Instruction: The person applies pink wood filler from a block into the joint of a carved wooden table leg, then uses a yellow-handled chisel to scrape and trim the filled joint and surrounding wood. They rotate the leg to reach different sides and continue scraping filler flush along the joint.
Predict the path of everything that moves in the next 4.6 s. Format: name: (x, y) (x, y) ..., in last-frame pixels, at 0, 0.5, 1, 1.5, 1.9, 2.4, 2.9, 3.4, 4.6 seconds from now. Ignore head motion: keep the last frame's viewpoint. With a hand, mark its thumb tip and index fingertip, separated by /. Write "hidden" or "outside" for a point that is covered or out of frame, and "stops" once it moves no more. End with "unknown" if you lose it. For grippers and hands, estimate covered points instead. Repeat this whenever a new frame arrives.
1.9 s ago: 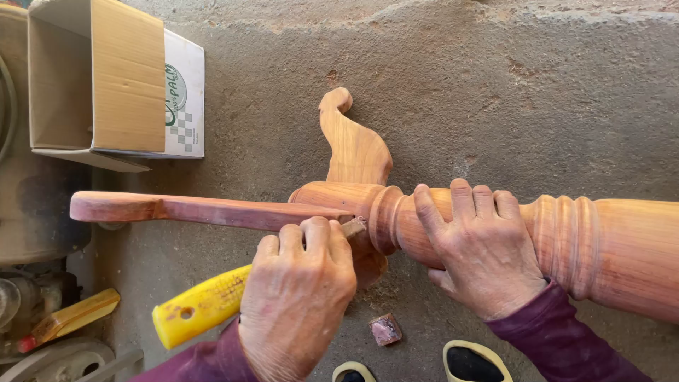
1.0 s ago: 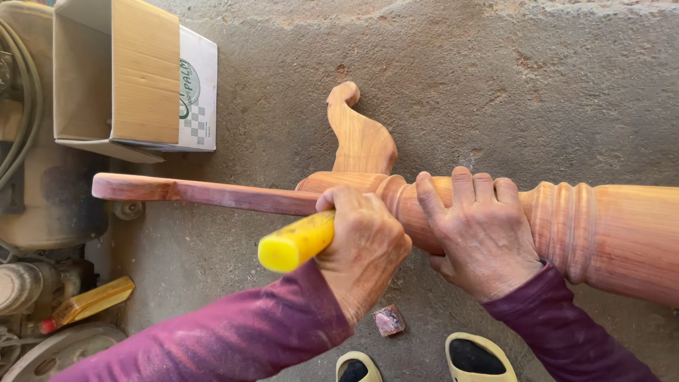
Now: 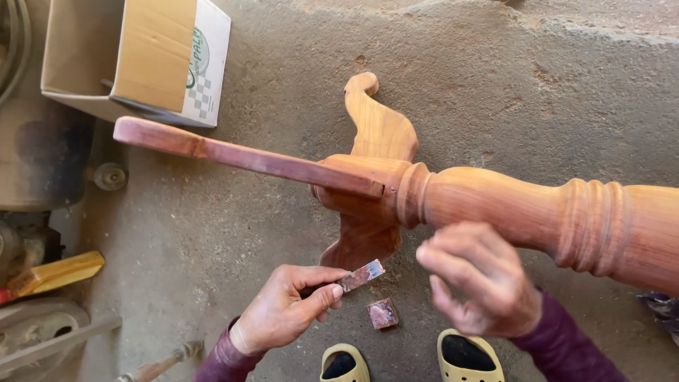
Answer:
yellow-handled chisel: (313, 291) (343, 254) (371, 234) (373, 239) (360, 238) (323, 238) (317, 235) (315, 251) (296, 163)
left hand: (339, 292)/(353, 280) (349, 255)/(353, 222) (374, 242)/(375, 208) (376, 247)/(378, 211) (366, 254)/(380, 210) (344, 253)/(372, 209) (351, 247)/(372, 207) (336, 259)/(364, 217) (358, 184)/(352, 193)
right hand: (434, 272)/(426, 251) (420, 317)/(406, 274) (410, 328)/(395, 289) (409, 326)/(393, 290) (410, 325)/(393, 290) (410, 325)/(393, 290) (409, 325)/(393, 291) (409, 330)/(392, 294) (407, 327)/(391, 298)

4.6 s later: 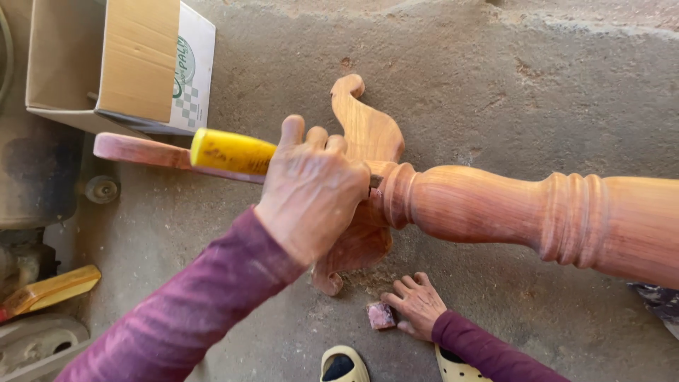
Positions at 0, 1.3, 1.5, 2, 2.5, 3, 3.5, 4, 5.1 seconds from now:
yellow-handled chisel: (278, 162) (299, 127) (302, 124) (317, 112) (272, 119) (278, 233) (285, 232) (284, 229) (276, 259)
small wooden block with pink filler: (381, 315) (385, 300) (385, 301) (384, 301) (387, 301) (390, 288) stops
left hand: (344, 183)/(337, 191) (355, 177)/(342, 173) (352, 173)/(346, 164) (372, 155)/(369, 157) (346, 147)/(339, 150) (333, 243)/(347, 204) (338, 238)/(347, 204) (340, 238)/(337, 221) (337, 249)/(330, 226)
right hand: (403, 326)/(386, 297) (393, 319)/(389, 286) (393, 319)/(389, 286) (394, 319)/(388, 284) (395, 318)/(391, 286) (397, 306)/(398, 274) stops

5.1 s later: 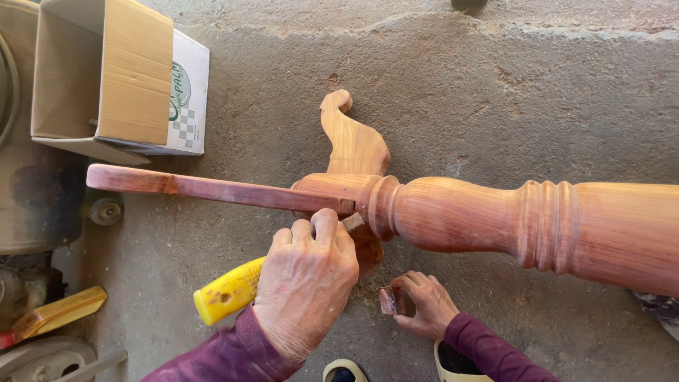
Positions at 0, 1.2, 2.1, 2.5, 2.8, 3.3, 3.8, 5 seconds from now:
yellow-handled chisel: (276, 268) (274, 344) (304, 335) (304, 337) (298, 336) (248, 218) (293, 157) (303, 150)
left hand: (332, 256)/(325, 235) (317, 345)/(336, 298) (343, 334)/(336, 327) (343, 338)/(338, 324) (338, 331)/(337, 317) (305, 234)/(337, 204) (354, 198)/(348, 194) (351, 181)/(349, 178)

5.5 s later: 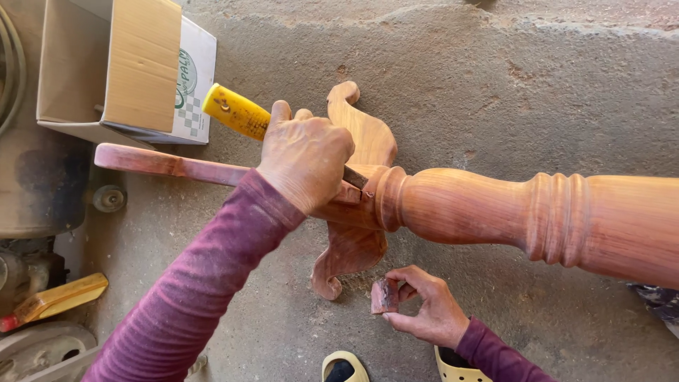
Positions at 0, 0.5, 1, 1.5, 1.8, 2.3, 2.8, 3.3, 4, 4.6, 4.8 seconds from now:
yellow-handled chisel: (282, 135) (298, 181) (296, 191) (291, 204) (284, 215) (288, 224) (285, 304) (276, 341) (282, 315) (284, 305) (293, 301)
small wooden block with pink filler: (385, 296) (388, 297) (391, 297) (392, 296) (393, 297) (395, 298) (401, 299) (407, 296) (475, 197) (494, 94) (507, 97)
left hand: (342, 178)/(332, 170) (364, 197)/(347, 193) (355, 209)/(342, 202) (353, 220)/(344, 214) (345, 222)/(337, 215) (346, 220)/(337, 215) (319, 313)/(330, 290) (305, 340)/(315, 313) (298, 306)/(296, 284) (294, 297)/(292, 278) (300, 295)/(304, 279)
right hand: (391, 318)/(388, 275) (395, 315)/(391, 277) (397, 314)/(394, 278) (397, 314)/(394, 276) (397, 315)/(395, 277) (400, 315)/(397, 278) (409, 314)/(401, 277) (416, 311)/(409, 279) (483, 229)/(495, 178) (495, 122)/(524, 68) (513, 126)/(548, 82)

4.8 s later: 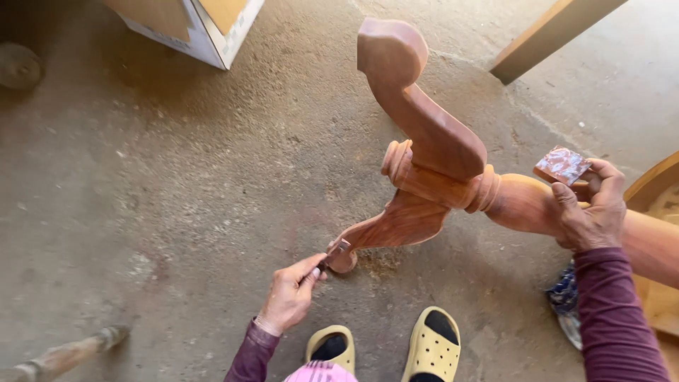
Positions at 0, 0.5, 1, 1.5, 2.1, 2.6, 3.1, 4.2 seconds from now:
yellow-handled chisel: (304, 278) (302, 275) (289, 237) (339, 156) (375, 104) (386, 105) (395, 107) (391, 110)
small wooden block with pink filler: (561, 168) (554, 182) (571, 184) (554, 176) (552, 113) (457, 123) (448, 125) (456, 128)
left hand: (317, 272)/(324, 256) (319, 267)/(331, 251) (312, 236)/(326, 215) (353, 157)/(357, 150) (387, 108)/(397, 103) (400, 110)/(409, 103) (409, 111)/(421, 103) (403, 120)/(417, 104)
right hand: (557, 185)/(592, 170) (548, 200)/(583, 182) (564, 204)/(601, 172) (542, 202)/(576, 167) (554, 132)/(577, 101) (454, 137)/(469, 115) (447, 135)/(459, 119) (463, 132)/(464, 126)

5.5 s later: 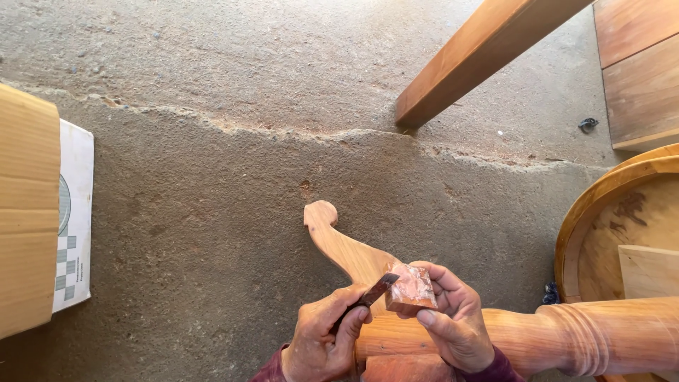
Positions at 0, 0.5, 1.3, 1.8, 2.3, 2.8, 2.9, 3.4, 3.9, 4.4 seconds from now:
yellow-handled chisel: (347, 313) (334, 307) (331, 310) (306, 308) (274, 288) (287, 263) (298, 257) (311, 259) (314, 270) (318, 279)
small wooden block with pink filler: (411, 289) (418, 274) (416, 273) (414, 271) (404, 268) (403, 265) stops
left hand: (365, 311)/(371, 289) (353, 310)/(358, 286) (348, 309)/(356, 284) (334, 321)/(348, 292) (320, 288)/(323, 248) (354, 261)/(350, 239) (359, 266)/(355, 243) (368, 276)/(360, 257) (371, 275)/(362, 254) (374, 279)/(365, 262)
right hand: (424, 313)/(415, 266) (435, 304)/(424, 257) (430, 300)/(424, 254) (422, 301)/(423, 253) (404, 297)/(421, 257) (402, 295)/(421, 254) (402, 294)/(422, 253) (402, 293)/(421, 251) (396, 293)/(418, 255) (394, 290)/(421, 255)

